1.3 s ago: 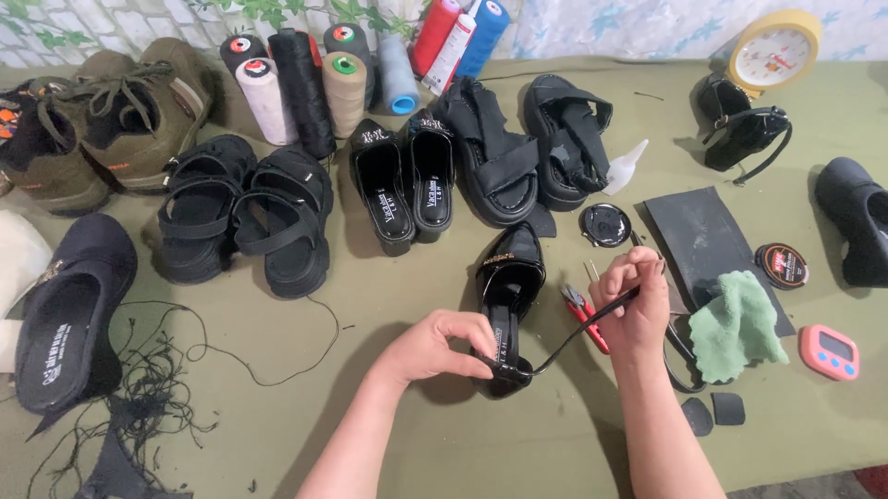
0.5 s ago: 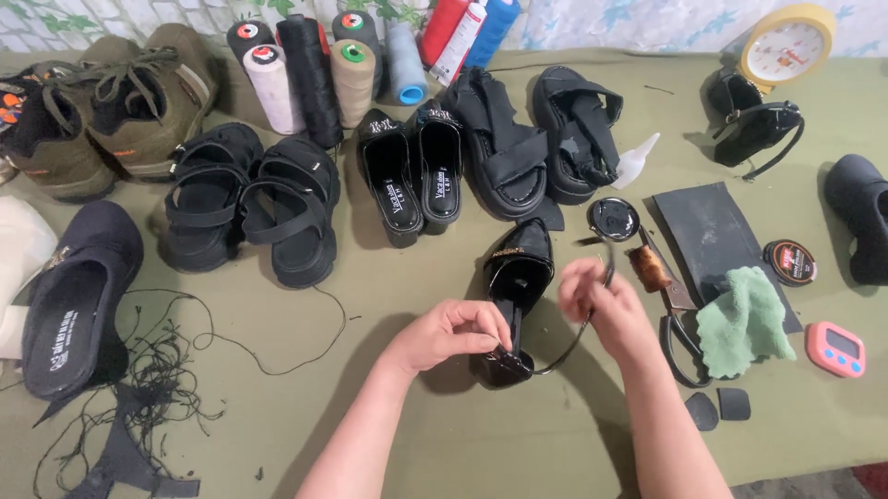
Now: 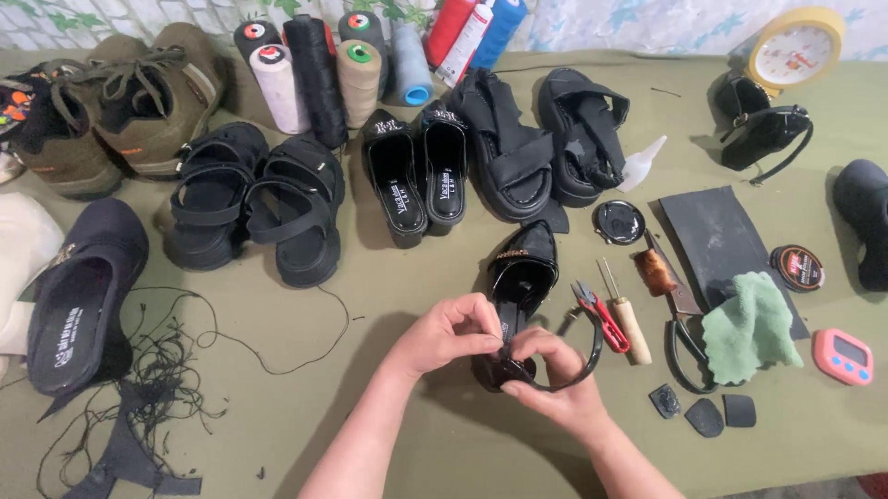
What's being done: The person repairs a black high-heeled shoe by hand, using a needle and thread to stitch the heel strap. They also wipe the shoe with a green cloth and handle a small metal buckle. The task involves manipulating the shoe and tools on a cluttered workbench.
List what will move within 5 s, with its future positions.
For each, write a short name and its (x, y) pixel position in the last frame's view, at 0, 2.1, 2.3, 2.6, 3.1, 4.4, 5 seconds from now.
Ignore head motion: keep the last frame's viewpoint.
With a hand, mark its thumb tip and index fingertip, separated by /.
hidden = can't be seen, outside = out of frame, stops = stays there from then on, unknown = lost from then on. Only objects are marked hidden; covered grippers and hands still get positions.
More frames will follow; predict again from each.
right hand: (506, 386)/(517, 360) (602, 373)/(595, 361) (601, 365)/(592, 358) (606, 344)/(603, 346) (621, 303)/(594, 288) (547, 322)/(548, 317) (535, 323)/(534, 293)

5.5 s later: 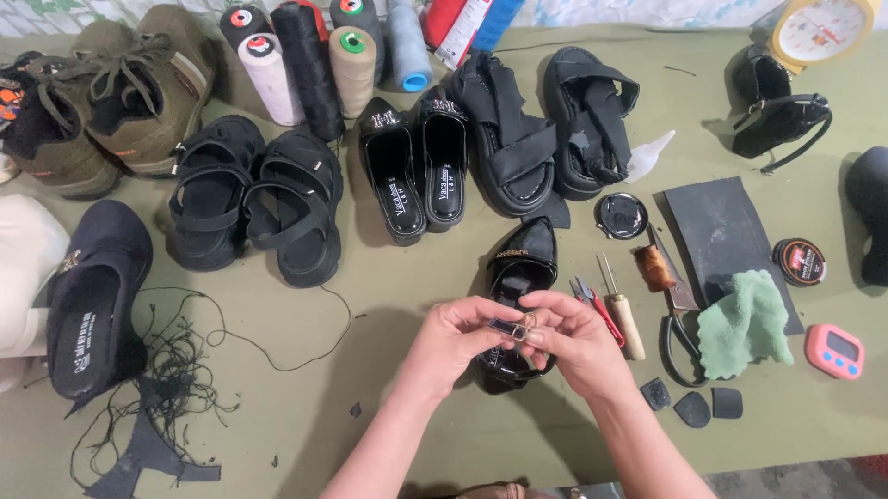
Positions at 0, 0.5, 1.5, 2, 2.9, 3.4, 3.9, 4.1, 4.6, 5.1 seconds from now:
black patent high-heeled shoe with ankle strap: (516, 298) (516, 297) (515, 296) (513, 295) (513, 297) (515, 306) (469, 331) (465, 336) (523, 310) (533, 307)
left hand: (513, 336)/(517, 312) (509, 333)/(517, 313) (506, 335)/(517, 320) (508, 325)/(515, 320) (502, 341)/(511, 302) (531, 399)/(485, 324) (399, 364)/(411, 280) (418, 378)/(420, 286) (451, 287)/(470, 268) (515, 315)/(501, 272)
right hand: (526, 337)/(524, 299) (526, 339)/(520, 299) (527, 343)/(516, 314) (526, 335)/(520, 313) (560, 347)/(542, 311) (542, 285)/(520, 245) (516, 369)/(515, 297) (504, 386)/(506, 303) (558, 379)/(527, 353) (580, 366)/(519, 340)

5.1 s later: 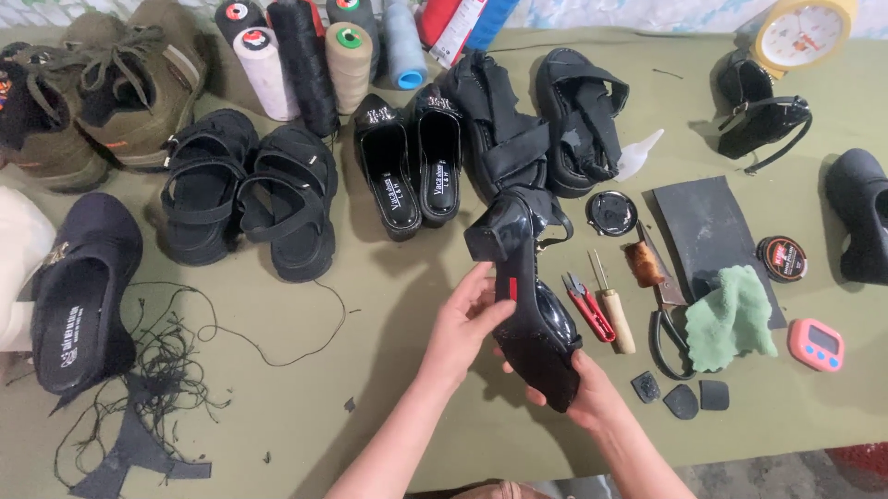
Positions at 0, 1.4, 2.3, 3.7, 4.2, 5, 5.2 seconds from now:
black patent high-heeled shoe with ankle strap: (527, 298) (501, 322) (500, 332) (497, 312) (493, 314) (492, 311) (499, 318)
green cloth: (728, 317) (663, 291) (533, 288) (535, 293) (507, 275) (515, 338) (516, 306)
left hand: (510, 305)/(496, 264) (520, 320)/(504, 277) (519, 329)/(499, 281) (475, 274)/(499, 268) stops
right hand: (574, 354)/(513, 332) (702, 279)/(696, 264) (558, 277)/(550, 253) (534, 296)/(542, 282) (515, 286)/(511, 265) (520, 349)/(507, 330) (521, 311)/(515, 291)

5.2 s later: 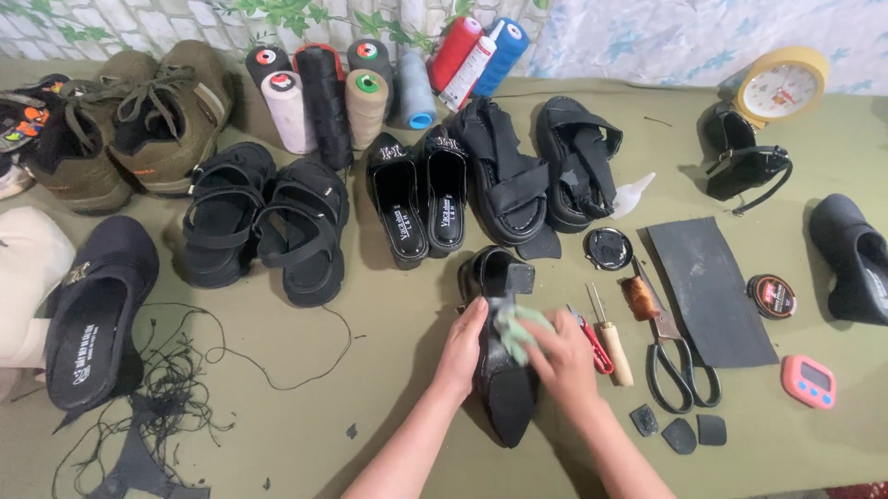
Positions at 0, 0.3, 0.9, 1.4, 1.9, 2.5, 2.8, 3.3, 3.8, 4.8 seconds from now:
black patent high-heeled shoe with ankle strap: (502, 344) (496, 339) (502, 311) (495, 312) (495, 314) (499, 318) (501, 337) (506, 342) (497, 323) (467, 293)
green cloth: (519, 333) (526, 341) (500, 381) (513, 342) (505, 350) (567, 365) (563, 396) (530, 310) (576, 387) (545, 337)
left hand: (481, 300)/(502, 304) (472, 300)/(494, 298) (487, 277)/(505, 277) (480, 276)/(495, 272) (479, 277)/(498, 277) (480, 282)/(500, 273) (486, 288)/(514, 293) (502, 296)/(508, 294) (484, 287)/(486, 301) (453, 298)/(463, 261)
right hand: (524, 337)/(518, 318) (531, 348)/(525, 331) (512, 390)/(501, 374) (523, 364)/(515, 342) (514, 370)/(504, 346) (565, 374)/(556, 345) (563, 377)/(553, 371) (538, 324)/(527, 301) (576, 384)/(567, 367) (545, 322)/(536, 317)

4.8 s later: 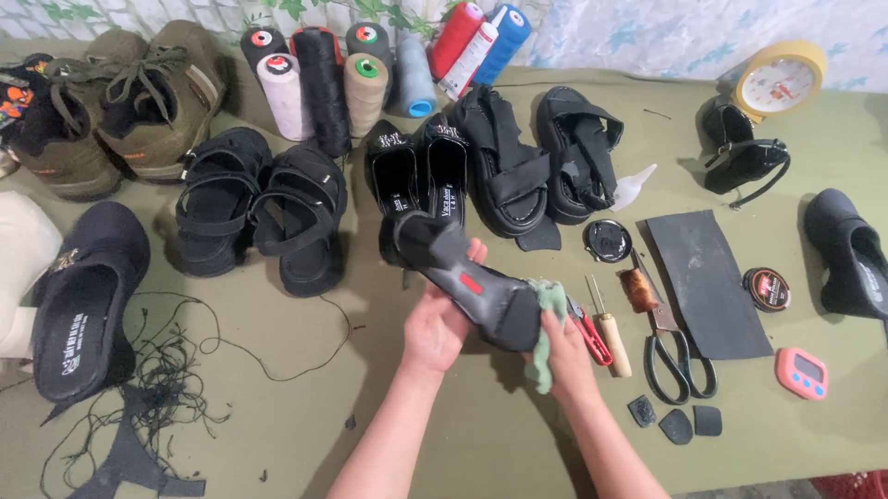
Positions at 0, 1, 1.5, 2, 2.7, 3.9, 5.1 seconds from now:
black patent high-heeled shoe with ankle strap: (469, 284) (445, 286) (443, 287) (446, 288) (450, 290) (501, 300) (532, 328)
green cloth: (545, 330) (532, 338) (502, 317) (510, 295) (541, 315) (525, 361) (610, 305)
left hand: (457, 289)/(466, 252) (452, 282)/(447, 271) (453, 275)/(449, 261) (453, 269)/(442, 251) (437, 267)/(440, 248) (519, 325)/(509, 310) (524, 403)/(520, 343)
right hand: (546, 314)/(536, 309) (528, 343)/(531, 313) (516, 335)/(498, 307) (504, 315)/(507, 283) (547, 318)/(542, 302) (540, 301)/(523, 302) (624, 284)/(618, 268)

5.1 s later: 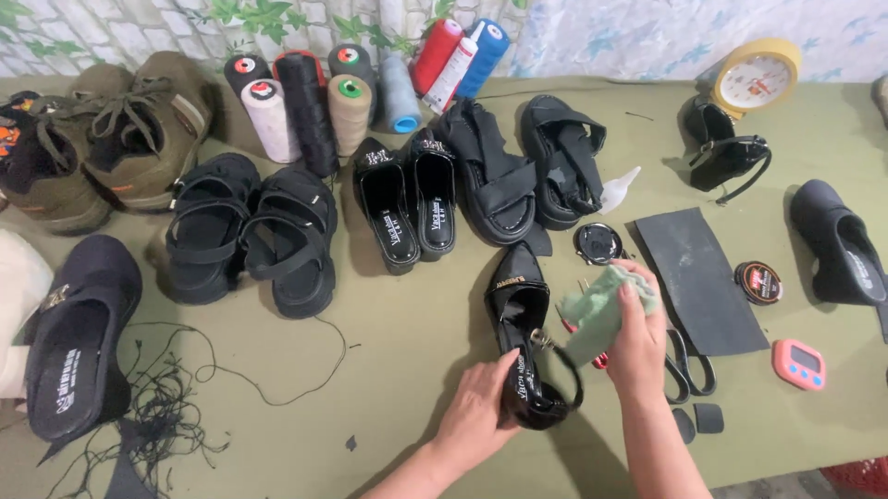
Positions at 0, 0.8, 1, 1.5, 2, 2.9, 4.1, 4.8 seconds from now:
green cloth: (601, 310) (525, 321) (532, 316) (524, 303) (518, 299) (521, 296) (516, 303) (514, 302)
left hand: (522, 413)/(514, 353) (550, 443)/(533, 370) (550, 442)/(533, 371) (548, 436)/(517, 363) (553, 434)/(517, 380) stops
right hand: (614, 290)/(606, 274) (517, 311)/(519, 305) (533, 350)/(531, 328) (516, 349)/(509, 311) (490, 346)/(505, 303) (518, 303)/(538, 311) (521, 311)/(535, 318) (514, 314)/(532, 317)

